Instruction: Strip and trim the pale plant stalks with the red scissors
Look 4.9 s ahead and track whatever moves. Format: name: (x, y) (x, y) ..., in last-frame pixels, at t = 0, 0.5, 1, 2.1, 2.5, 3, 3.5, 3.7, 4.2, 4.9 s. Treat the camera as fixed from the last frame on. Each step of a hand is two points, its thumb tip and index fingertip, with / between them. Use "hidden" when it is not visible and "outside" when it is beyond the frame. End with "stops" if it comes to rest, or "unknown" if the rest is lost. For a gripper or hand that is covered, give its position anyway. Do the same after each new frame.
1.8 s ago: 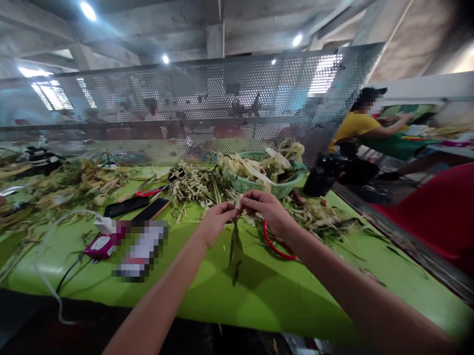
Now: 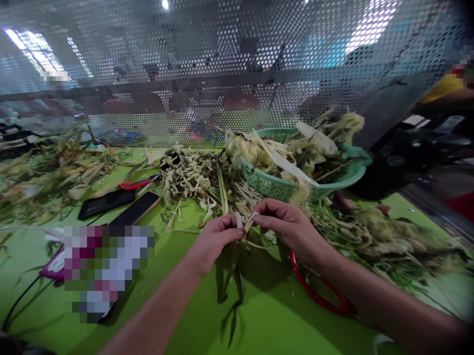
split pale stalk with trailing green strips: (238, 245) (235, 245) (234, 243) (249, 247) (246, 241) (250, 243) (243, 250) (242, 243) (239, 243) (235, 242)
left hand: (249, 230)/(249, 227) (245, 230)/(244, 227) (246, 227)/(246, 227) (251, 234)/(251, 234) (243, 228)/(243, 230) (248, 231)/(246, 231) (247, 234)/(245, 233) (242, 234)/(243, 234) (241, 228)/(241, 232) (242, 226)/(239, 224)
right hand: (255, 216)/(255, 220) (251, 226)/(249, 224) (252, 226)/(251, 226) (247, 224)/(249, 215) (249, 226)/(246, 212) (252, 224)/(248, 211) (250, 228)/(246, 209) (249, 230)/(244, 212) (244, 226)/(249, 222) (252, 216)/(258, 215)

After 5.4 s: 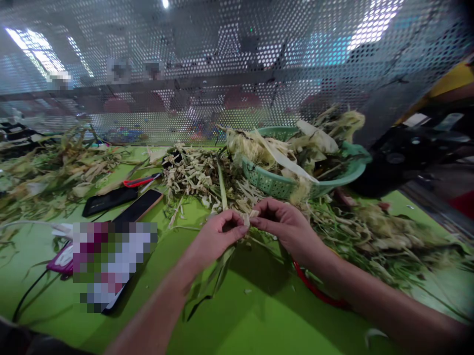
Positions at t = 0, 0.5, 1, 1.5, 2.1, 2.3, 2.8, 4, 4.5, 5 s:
split pale stalk with trailing green strips: (237, 241) (239, 244) (236, 243) (244, 232) (239, 228) (240, 230) (240, 236) (232, 243) (247, 237) (255, 234)
left hand: (250, 227)/(245, 229) (251, 226)/(247, 227) (245, 225)/(247, 227) (244, 224)/(245, 224) (244, 215)/(242, 215) (241, 215)/(240, 216) (241, 220)/(236, 225) (239, 223)/(238, 222) (251, 234)/(251, 237) (252, 239)/(254, 243)
right hand: (251, 217)/(256, 218) (249, 216)/(252, 219) (249, 219)/(251, 219) (250, 216)/(251, 216) (243, 225)/(243, 222) (247, 227)/(244, 223) (248, 237)/(246, 239) (244, 233)/(248, 237) (249, 223)/(254, 227) (252, 221)/(259, 225)

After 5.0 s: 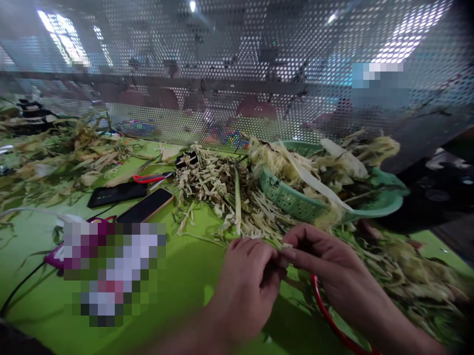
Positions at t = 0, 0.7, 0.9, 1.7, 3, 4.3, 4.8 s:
split pale stalk with trailing green strips: (284, 262) (296, 296) (275, 265) (247, 253) (244, 243) (250, 262) (252, 252)
left hand: (279, 267)/(282, 273) (295, 297)/(296, 301) (282, 265)/(280, 269) (251, 229)/(244, 230) (241, 220)/(236, 224) (241, 222)/(240, 225) (245, 223)/(243, 225)
right hand: (282, 247)/(287, 252) (302, 233)/(302, 231) (295, 238)/(286, 229) (274, 245)/(270, 232) (256, 263)/(250, 261) (255, 261)/(254, 262) (255, 256)/(257, 257)

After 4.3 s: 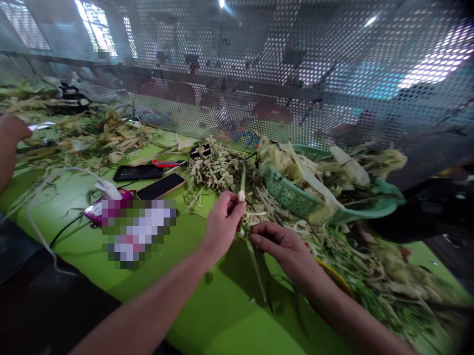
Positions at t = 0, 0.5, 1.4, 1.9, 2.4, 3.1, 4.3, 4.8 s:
split pale stalk with trailing green strips: (247, 235) (251, 228) (251, 225) (253, 222) stops
left hand: (245, 202)/(243, 206) (248, 205)/(245, 207) (253, 208)/(249, 210) (256, 210)/(251, 211) (253, 211)/(253, 213) (257, 214)/(254, 215) (256, 212)/(249, 210) (254, 209)/(252, 214)
right hand: (252, 234)/(251, 237) (253, 231)/(254, 234) (251, 228)/(258, 235) (255, 225)/(256, 233) (251, 232)/(254, 233) (256, 227)/(255, 230) (260, 227)/(259, 227) (256, 228)/(256, 238)

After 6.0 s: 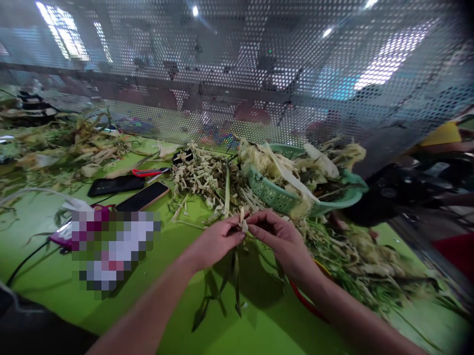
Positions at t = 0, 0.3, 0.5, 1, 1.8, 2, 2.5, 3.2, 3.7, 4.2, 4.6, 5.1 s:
split pale stalk with trailing green strips: (240, 241) (239, 236) (239, 236) (239, 239) (247, 234) (247, 229) (247, 230) (251, 233) (248, 237) (262, 246) (260, 266) (263, 272)
long tapered pale green husk: (227, 192) (227, 192) (227, 192) (227, 192) (227, 192) (227, 192) (227, 192) (227, 192) (227, 192) (227, 192) (227, 192) (218, 183)
left hand: (252, 233)/(260, 223) (249, 236)/(254, 219) (248, 235)/(248, 218) (249, 230)/(241, 223) (248, 236)/(249, 235) (247, 226)/(246, 221) (253, 232)/(251, 229) (256, 236)/(254, 229) (258, 240)/(253, 235) (259, 254)/(257, 258) (260, 266)/(254, 266) (259, 270)/(254, 265)
right hand: (250, 225)/(250, 224) (249, 226)/(249, 227) (251, 223)/(248, 223) (249, 229)/(248, 225) (251, 228)/(256, 230) (256, 222)/(260, 223) (263, 217)/(266, 217) (265, 215)/(271, 219) (264, 219)/(269, 225) (265, 219)/(261, 219) (229, 204)/(223, 204) (227, 202)/(228, 205)

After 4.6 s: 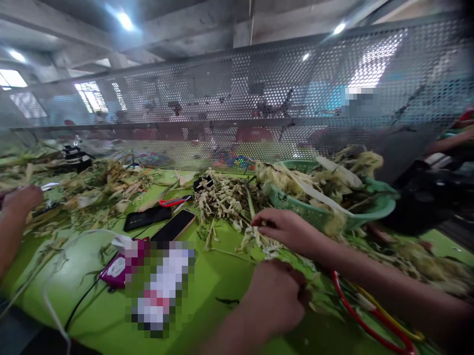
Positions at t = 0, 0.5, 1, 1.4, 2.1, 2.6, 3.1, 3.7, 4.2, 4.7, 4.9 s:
split pale stalk with trailing green strips: (308, 294) (313, 302) (310, 301) (311, 300) (320, 308) (305, 305) stops
long tapered pale green husk: (251, 208) (251, 207) (285, 224) (263, 235) (263, 235) (265, 222) (272, 216) (278, 220) (279, 220) (274, 219) (280, 221)
left hand: (310, 294)/(302, 294) (310, 299)/(301, 294) (307, 295)/(300, 287) (309, 295)/(308, 292) (319, 311)/(316, 306) (291, 253)/(286, 258) (298, 230)/(288, 225) (285, 237)/(282, 238) (290, 244)/(285, 244) (292, 246)/(284, 244) (288, 245)/(284, 244)
right hand: (261, 228)/(254, 228) (256, 225)/(257, 228) (304, 235)/(303, 231) (294, 238)/(283, 231) (297, 245)/(290, 243) (291, 240)/(293, 246) (306, 234)/(308, 243) (290, 243)/(293, 249) (291, 244)/(293, 246) stops

